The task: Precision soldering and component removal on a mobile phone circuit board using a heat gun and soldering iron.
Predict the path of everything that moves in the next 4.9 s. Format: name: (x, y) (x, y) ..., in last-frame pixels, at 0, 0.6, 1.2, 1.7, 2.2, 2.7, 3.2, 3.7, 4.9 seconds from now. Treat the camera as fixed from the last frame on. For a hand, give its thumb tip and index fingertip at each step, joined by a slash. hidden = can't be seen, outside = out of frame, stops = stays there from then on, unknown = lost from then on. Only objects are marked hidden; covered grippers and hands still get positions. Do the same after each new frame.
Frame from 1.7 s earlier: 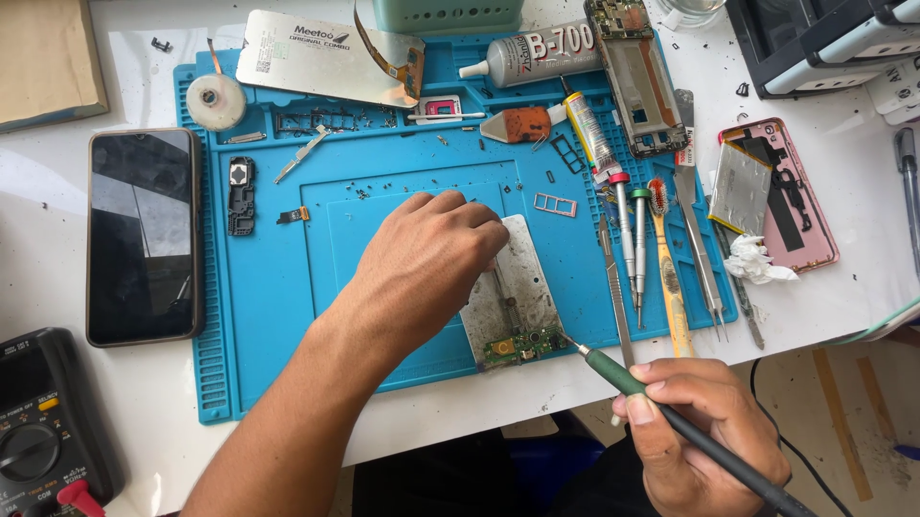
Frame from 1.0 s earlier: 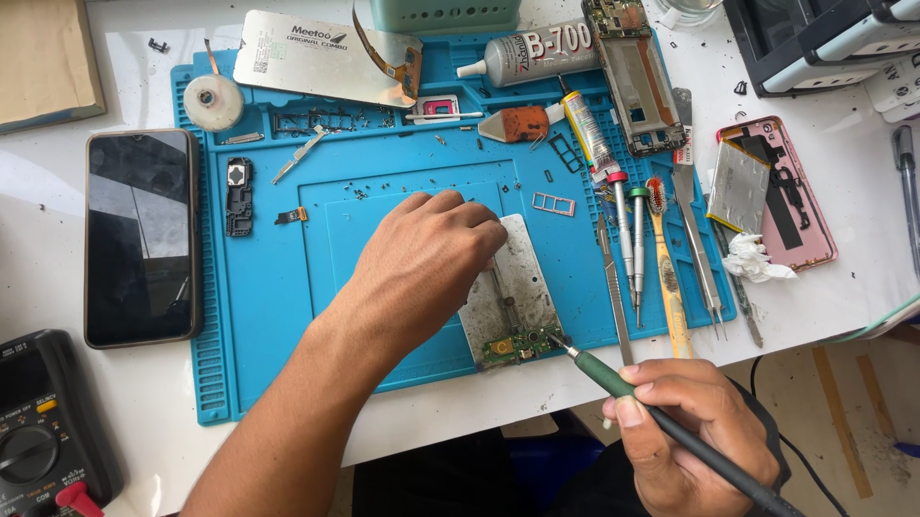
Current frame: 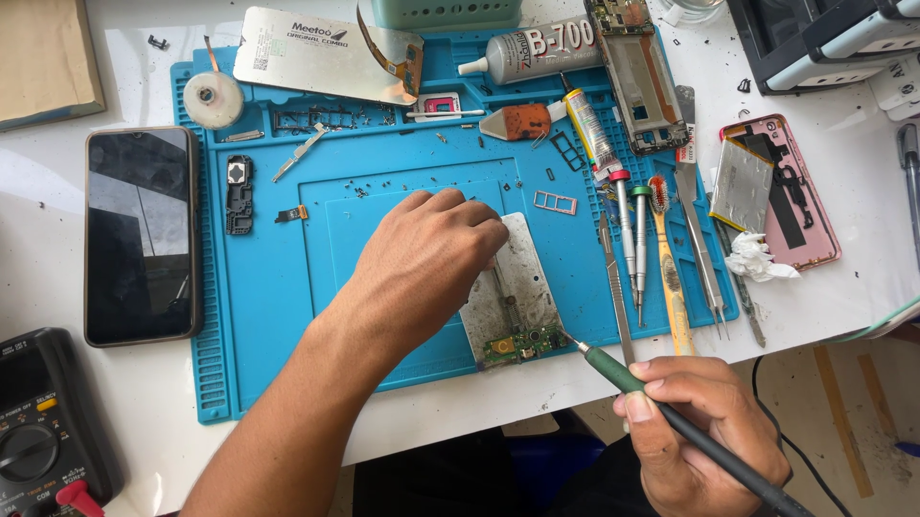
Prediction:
left hand: (462, 250)/(481, 260) (464, 253)/(483, 258) (459, 252)/(481, 260) (454, 250)/(479, 260) (465, 252)/(482, 258) (455, 250)/(478, 262) (454, 252)/(478, 262) (461, 253)/(484, 254) (478, 257)/(493, 245)

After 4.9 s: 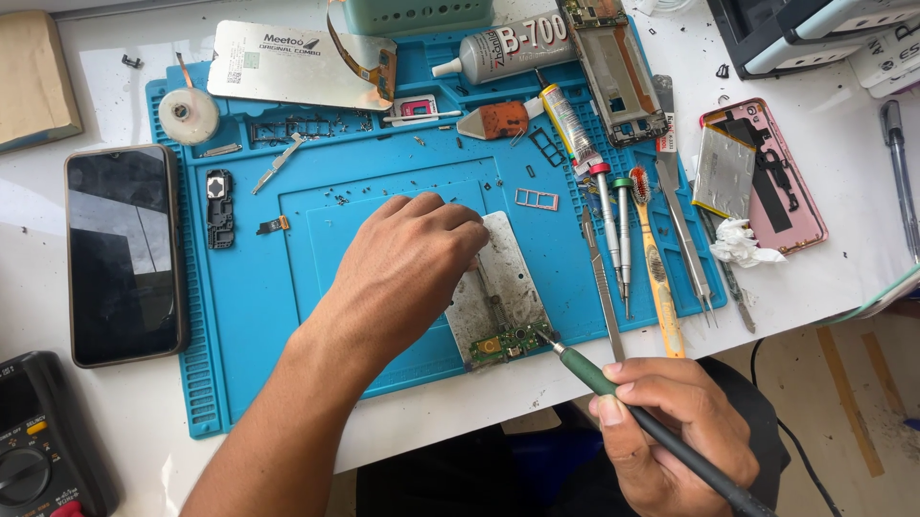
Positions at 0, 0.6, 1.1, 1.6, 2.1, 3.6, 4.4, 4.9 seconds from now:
soldering iron with green grip and black handle: (658, 431) (699, 426) (695, 374) (689, 373) (687, 379) (716, 365) stops
left hand: (462, 258)/(476, 246) (455, 254)/(476, 248) (470, 262)/(482, 247) (464, 259)/(483, 246) (462, 256)/(482, 244) (546, 311)/(560, 296) (548, 311)/(561, 309) (549, 310)/(554, 311)
right hand: (612, 393)/(622, 393) (657, 392)/(664, 389) (633, 351)/(637, 336) (629, 349)/(631, 332) (624, 354)/(627, 338) (679, 356)/(679, 339) stops

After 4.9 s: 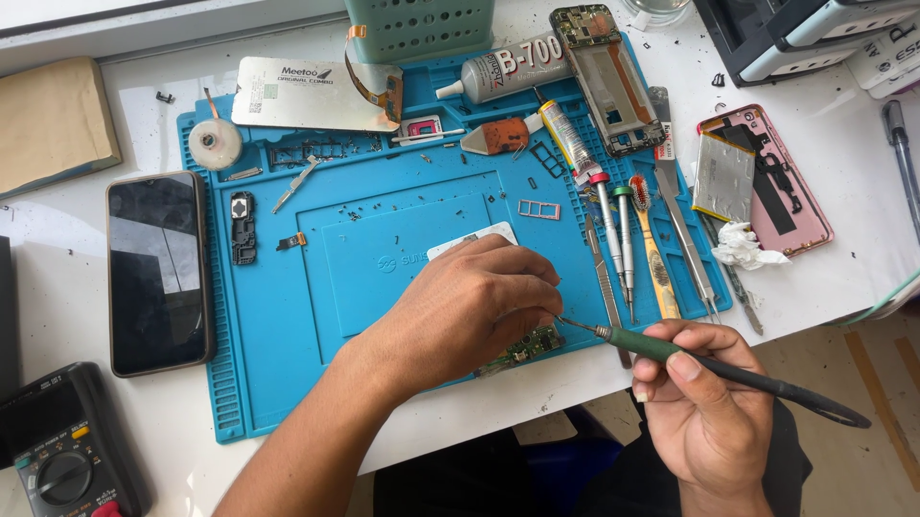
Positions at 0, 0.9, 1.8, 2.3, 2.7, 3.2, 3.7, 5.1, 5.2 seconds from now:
soldering iron with green grip and black handle: (717, 368) (717, 368) (726, 369) (732, 370) (738, 373) (747, 385) (737, 390) (694, 414) (694, 417)
left hand: (549, 315)/(555, 316) (548, 322)/(559, 314) (549, 317)/(551, 314) (520, 277)/(532, 261) (489, 243)/(497, 219) (484, 224)/(496, 181) (490, 223)/(499, 185) (496, 228)/(508, 194) (495, 229)/(508, 194)
right hand: (682, 362)/(680, 346) (682, 362)/(680, 346) (691, 364)/(692, 348) (697, 364)/(697, 346) (701, 365)/(703, 350) (708, 377)/(713, 361) (695, 382)/(702, 366) (642, 393)/(655, 383) (643, 394)/(654, 385)

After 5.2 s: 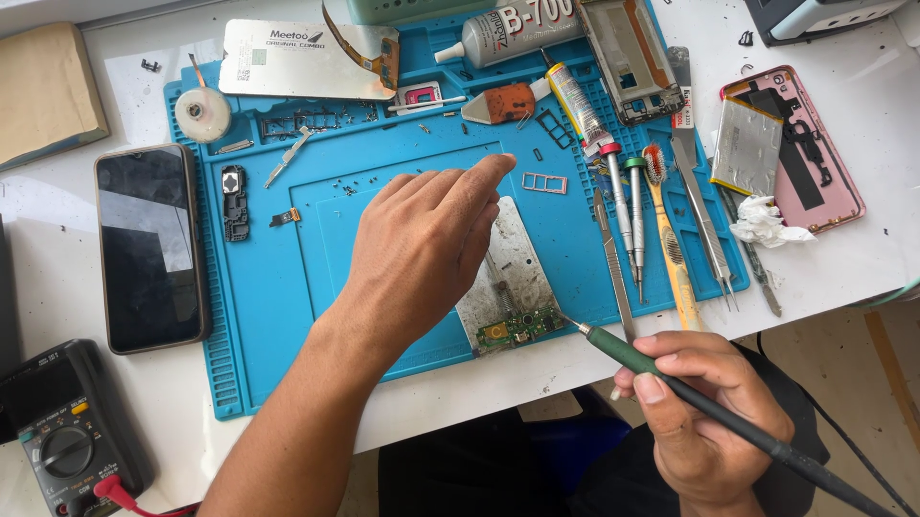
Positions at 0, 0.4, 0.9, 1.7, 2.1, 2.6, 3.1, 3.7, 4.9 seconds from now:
soldering iron with green grip and black handle: (701, 401) (691, 409) (682, 416) stops
right hand: (648, 377)/(661, 367) (641, 381)/(657, 373) (637, 386)/(650, 379) stops

